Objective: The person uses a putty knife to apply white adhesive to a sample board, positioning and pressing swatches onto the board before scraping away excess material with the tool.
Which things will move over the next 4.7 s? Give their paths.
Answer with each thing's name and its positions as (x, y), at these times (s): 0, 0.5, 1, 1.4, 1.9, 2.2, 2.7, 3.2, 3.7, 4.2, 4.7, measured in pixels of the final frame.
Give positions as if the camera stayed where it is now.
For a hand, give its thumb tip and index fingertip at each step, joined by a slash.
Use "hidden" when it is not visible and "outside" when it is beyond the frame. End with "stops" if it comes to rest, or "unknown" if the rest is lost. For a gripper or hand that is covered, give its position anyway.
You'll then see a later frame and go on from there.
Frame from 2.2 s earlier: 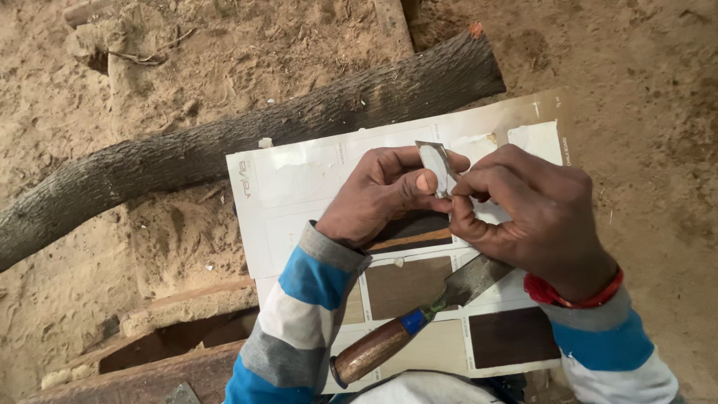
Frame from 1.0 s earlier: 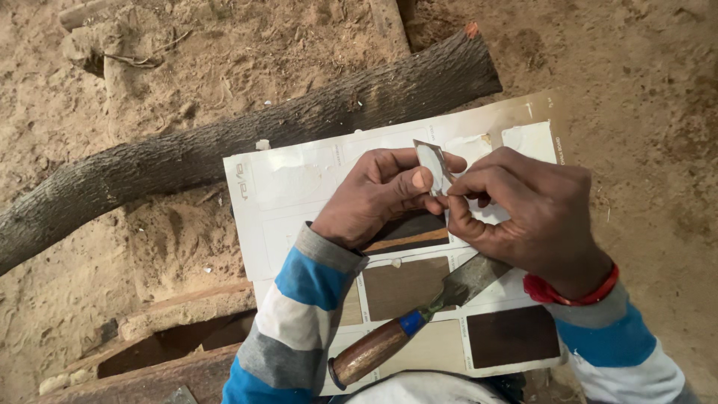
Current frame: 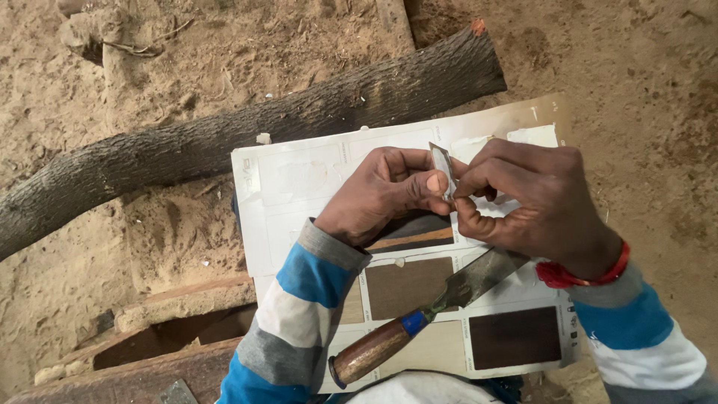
left hand: (438, 176)/(458, 174) (436, 183)/(458, 177) (424, 170)/(461, 135) (422, 164)/(449, 158) (423, 159)/(451, 162) (422, 158)/(455, 167) (418, 153)/(454, 167) (421, 154)/(453, 166) (420, 157)/(451, 163) (423, 159)/(449, 163) (450, 198)/(445, 119)
right hand: (458, 194)/(470, 194) (453, 195)/(471, 186) (480, 199)/(485, 179) (472, 198)/(477, 181) (469, 197)/(478, 194) (459, 201)/(469, 195) (472, 202)/(471, 188) (468, 205)/(472, 195) (467, 203)/(474, 192) (462, 201)/(475, 190) (511, 150)/(489, 154)

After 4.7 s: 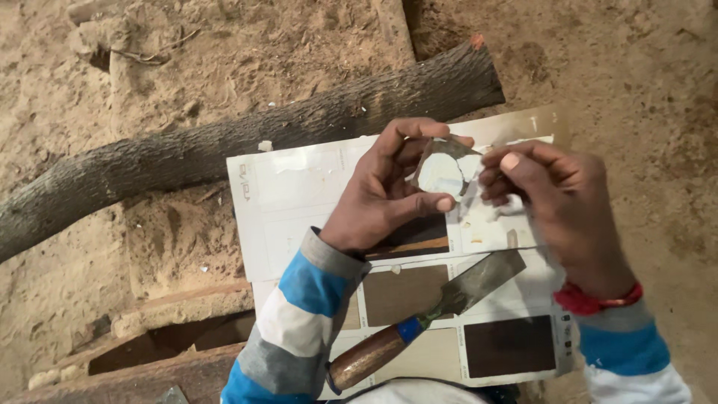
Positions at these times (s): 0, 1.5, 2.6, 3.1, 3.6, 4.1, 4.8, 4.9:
small dark laminate chip with white paper backing: (447, 172) (437, 175) (427, 169) (446, 182) (442, 181) (443, 187) (448, 167) (450, 166)
left hand: (451, 204)/(447, 128) (448, 179)/(442, 172) (444, 169)/(438, 160) (454, 215)/(456, 135) (444, 214)/(459, 142) (433, 213)/(463, 134) (424, 176)/(451, 138) (424, 179)/(458, 137)
right hand: (509, 158)/(488, 162) (461, 158)/(447, 158) (450, 154)/(455, 154) (455, 181)/(467, 170) (482, 161)/(489, 156) (520, 145)/(513, 135) (475, 170)/(474, 156) (474, 167)/(477, 154)

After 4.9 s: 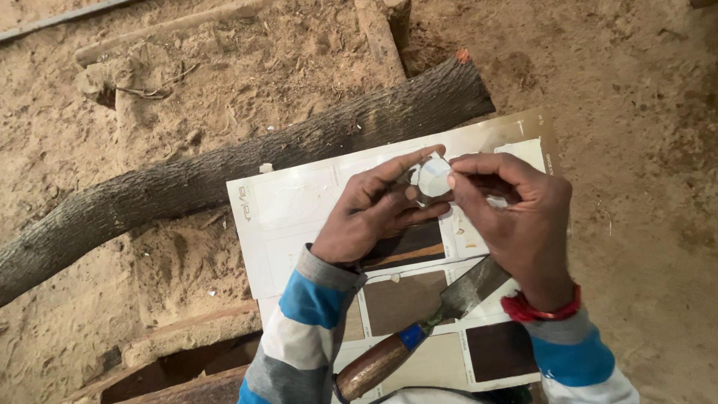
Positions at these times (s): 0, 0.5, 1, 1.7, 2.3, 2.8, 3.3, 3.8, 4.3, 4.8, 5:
small dark laminate chip with white paper backing: (433, 178) (437, 182) (427, 173) (422, 190) (440, 198) (441, 201) (443, 203) (436, 196) (435, 195) (436, 202) (435, 202)
left hand: (409, 192)/(438, 151) (425, 203)/(446, 159) (405, 179)/(423, 141) (396, 187)/(413, 177) (439, 241)/(447, 166) (433, 230)/(446, 172) (438, 234)/(450, 176) (435, 226)/(443, 172) (430, 222)/(444, 168) (430, 225)/(447, 174) (429, 226)/(447, 179)
right hand: (455, 178)/(457, 165) (455, 175)/(465, 171) (463, 184)/(473, 178) (453, 189)/(454, 180) (462, 196)/(455, 189) (463, 193)/(454, 198) (467, 193)/(455, 200) (457, 192)/(447, 195) (447, 187)/(435, 188) (447, 191)/(436, 192) (443, 192)/(431, 190)

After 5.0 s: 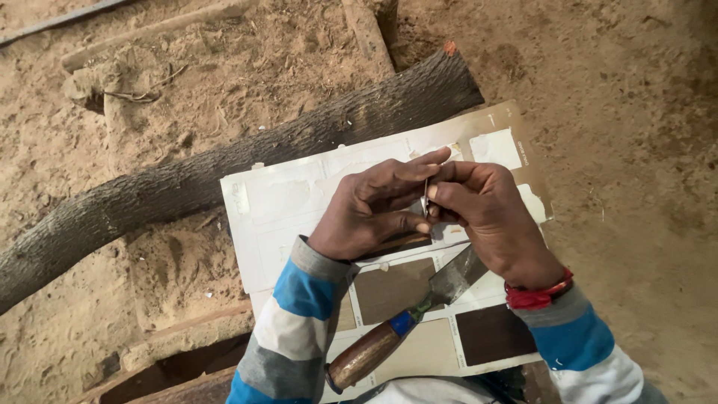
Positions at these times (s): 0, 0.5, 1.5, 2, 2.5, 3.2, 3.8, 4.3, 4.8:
small dark laminate chip with white paper backing: (426, 198) (423, 195) (428, 193) (420, 178) (411, 182) (396, 185) (390, 183) (385, 174) (228, 272)
left hand: (421, 221)/(436, 174) (421, 221)/(430, 177) (421, 221)/(432, 163) (392, 191)/(419, 141) (387, 185)/(416, 138) (374, 179)/(408, 138) (381, 181)/(403, 144) (369, 171)/(388, 128) (230, 230)/(238, 220)
right hand: (434, 187)/(423, 186) (428, 190)/(419, 184) (426, 208)/(445, 204) (451, 180)/(447, 164) (455, 185)/(462, 191) (409, 188)/(412, 168) (392, 186)/(404, 175) (415, 173)/(429, 163) (350, 284)/(343, 219)

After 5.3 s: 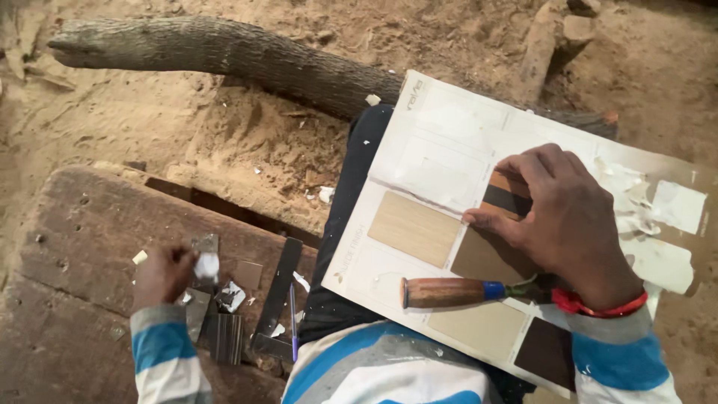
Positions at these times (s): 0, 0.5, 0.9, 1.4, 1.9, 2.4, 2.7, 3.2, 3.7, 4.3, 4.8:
small dark laminate chip with white paper backing: (205, 261) (213, 319) stops
white laminate sample booklet: (499, 230) (499, 230) (499, 230) (500, 236) (507, 240) (512, 242) (514, 240) (501, 240) (499, 247) (503, 243) (498, 247)
orange and black striped wood swatch: (507, 199) (507, 199) (507, 199) (523, 209) (524, 216) (517, 212) (515, 210) (524, 212) (519, 221) (518, 225) (516, 230)
left hand: (197, 247)/(188, 248) (426, 160)/(407, 102) (450, 131)/(401, 44) (409, 114)/(439, 122) (406, 65)/(448, 91) (403, 62)/(447, 94) (397, 58)/(450, 84) outside/(455, 62) (540, 194)/(562, 150) (546, 189)/(550, 191) (542, 193)/(546, 203)
right hand: (466, 215)/(504, 172) (458, 214)/(496, 173) (466, 224)/(508, 176) (481, 225)/(538, 169) (482, 230)/(535, 178) (491, 229)/(531, 180) (492, 230)/(525, 179) (524, 241)/(563, 184) (527, 253)/(562, 198) (533, 232)/(563, 212) (533, 236)/(563, 225)

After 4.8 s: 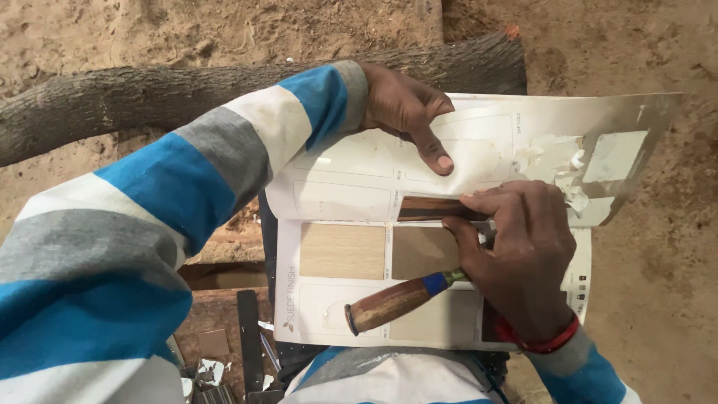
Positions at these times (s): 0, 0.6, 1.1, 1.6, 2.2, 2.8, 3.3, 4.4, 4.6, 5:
white laminate sample booklet: (435, 223) (437, 225) (436, 224) (438, 222) (439, 222) (443, 226) (447, 225) (447, 202) stops
orange and black striped wood swatch: (441, 209) (442, 212) (441, 211) (441, 210) (442, 212) (443, 217) (448, 215) (444, 166) stops
left hand: (447, 173)/(462, 172) (450, 175)/(464, 155) (450, 174)/(464, 172) (451, 171)/(464, 162) (451, 174)/(465, 173) (454, 179)/(472, 171) (460, 179)/(476, 179) (483, 76)/(451, 79) stops
right hand: (452, 217)/(474, 203) (455, 219)/(480, 207) (454, 217)/(481, 208) (454, 218)/(483, 208) (454, 218)/(483, 213) (456, 223)/(489, 222) (459, 221)/(492, 214) (447, 183)/(461, 137) (445, 185)/(459, 136) (445, 189)/(462, 140)

